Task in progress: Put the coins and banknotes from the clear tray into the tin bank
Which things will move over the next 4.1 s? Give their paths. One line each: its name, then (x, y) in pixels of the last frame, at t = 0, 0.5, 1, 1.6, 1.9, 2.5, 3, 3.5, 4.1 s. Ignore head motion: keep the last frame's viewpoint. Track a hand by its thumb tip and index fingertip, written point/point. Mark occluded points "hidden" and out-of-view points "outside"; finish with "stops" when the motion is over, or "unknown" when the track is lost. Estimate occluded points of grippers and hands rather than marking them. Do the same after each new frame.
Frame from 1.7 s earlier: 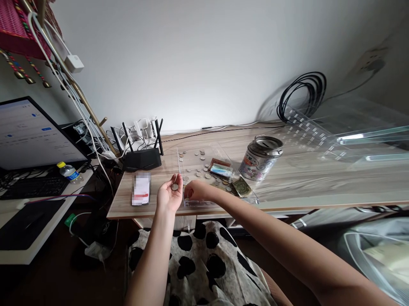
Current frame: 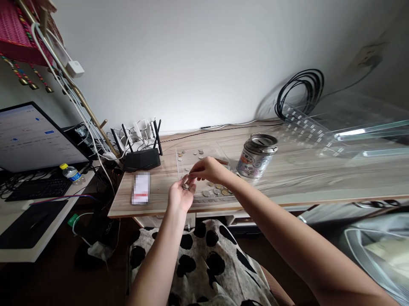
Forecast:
handful of coins: (186, 185) (197, 178) (198, 180) (199, 182) (198, 182) (198, 180) (196, 180) (195, 181) (195, 184)
left hand: (184, 180)/(187, 176) (197, 175)/(196, 170) (201, 174)/(201, 172) (199, 170)/(202, 171) (198, 175)/(202, 173) (194, 172)/(201, 171) (192, 172)/(197, 171) (190, 171)/(197, 171) (196, 177)/(197, 171)
right hand: (190, 176)/(191, 177) (257, 138)/(260, 138) (203, 173)/(203, 173) (200, 177)/(199, 178) (241, 141)/(239, 139) (220, 157)/(217, 157) (260, 135)/(258, 133) (205, 179)/(202, 176) (262, 133)/(265, 139)

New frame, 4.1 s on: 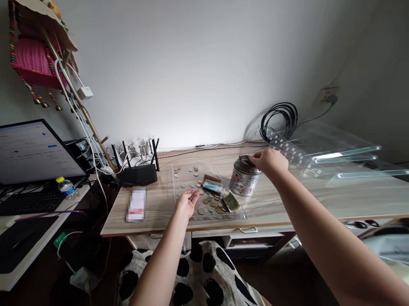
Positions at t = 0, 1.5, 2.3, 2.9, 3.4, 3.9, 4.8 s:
left hand: (192, 194)/(192, 187) (185, 188)/(194, 190) (204, 200)/(208, 199) (202, 216)/(207, 214) (205, 211)/(207, 206) (201, 192)/(202, 188) (205, 193)/(208, 192)
right hand: (249, 155)/(252, 160) (206, 189)/(202, 185) (230, 178)/(226, 176) (223, 210)/(218, 212) (222, 209)/(217, 211) (216, 179)/(213, 180) (223, 173)/(220, 174)

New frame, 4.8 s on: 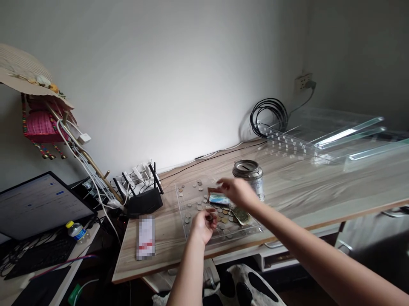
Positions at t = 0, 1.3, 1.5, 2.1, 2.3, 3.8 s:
left hand: (210, 211)/(214, 209) (208, 210)/(212, 209) (207, 213)/(210, 208) (204, 209)/(208, 208) (200, 207)/(208, 208) (240, 218)/(235, 202)
right hand: (221, 186)/(219, 187) (213, 202)/(214, 205) (233, 171)/(235, 173) (241, 167)/(246, 169) (214, 210)/(212, 210) (242, 161)/(241, 157)

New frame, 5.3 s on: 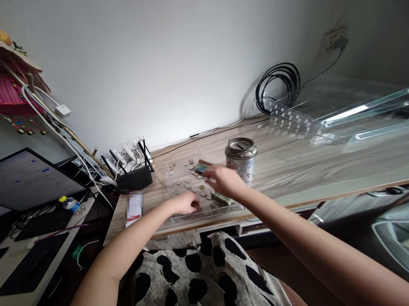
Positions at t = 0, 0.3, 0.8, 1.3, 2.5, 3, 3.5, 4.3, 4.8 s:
handful of coins: hidden (172, 195) (173, 199) (174, 204) (172, 206) (174, 206) (161, 208) (162, 212) (159, 212)
left hand: (195, 208)/(198, 209) (171, 187)/(171, 191) (168, 196)/(168, 194) (172, 196)/(175, 190) (170, 197)/(172, 192) (171, 199)/(172, 195) (159, 202)/(159, 195) (160, 205)/(159, 200) (158, 206)/(157, 200)
right hand: (212, 181)/(206, 177) (208, 208)/(205, 212) (197, 192)/(195, 188) (191, 193)/(192, 190) (195, 203)/(194, 202) (186, 173)/(186, 171) unknown

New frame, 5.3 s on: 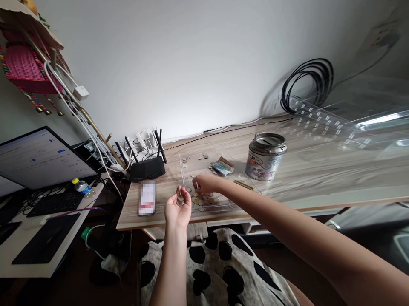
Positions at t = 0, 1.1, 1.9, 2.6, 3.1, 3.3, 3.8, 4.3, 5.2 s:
handful of coins: (180, 200) hidden (202, 187) (201, 188) (200, 188) (204, 189) (200, 190) (199, 189) hidden
left hand: (179, 194)/(179, 188) (208, 174)/(209, 176) (202, 181)/(201, 175) (204, 184)/(206, 178) (200, 180)/(204, 178) (197, 178)/(205, 178) (199, 181)/(204, 179) (197, 180)/(202, 178) (197, 175)/(210, 177)
right hand: (202, 192)/(197, 191) (229, 156)/(228, 156) (243, 147)/(244, 150) (263, 138)/(264, 139) (261, 140)/(262, 139) (217, 178)/(212, 176) (261, 142)/(263, 139) (262, 136)/(259, 134) (265, 137)/(266, 136)

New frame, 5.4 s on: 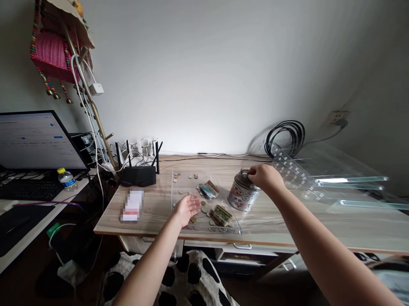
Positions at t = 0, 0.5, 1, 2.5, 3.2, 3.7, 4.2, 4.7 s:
folded green banknotes: (220, 216) (216, 214) (180, 188) stops
handful of coins: hidden hidden hidden (179, 197) (173, 197) (177, 201) (190, 205) (195, 205)
left hand: (190, 194)/(198, 197) (202, 210)/(205, 206) (227, 217)/(230, 209) (184, 187)/(183, 188) (174, 190)/(171, 192) (177, 195)/(178, 194) (191, 200)/(190, 199) (200, 197)/(200, 200)
right hand: (252, 174)/(250, 175) (218, 211)/(218, 214) (232, 202)/(225, 196) (219, 207)/(214, 202) (200, 215)/(194, 208) (195, 213)/(194, 210) (192, 201)/(189, 203) (249, 173)/(252, 174)

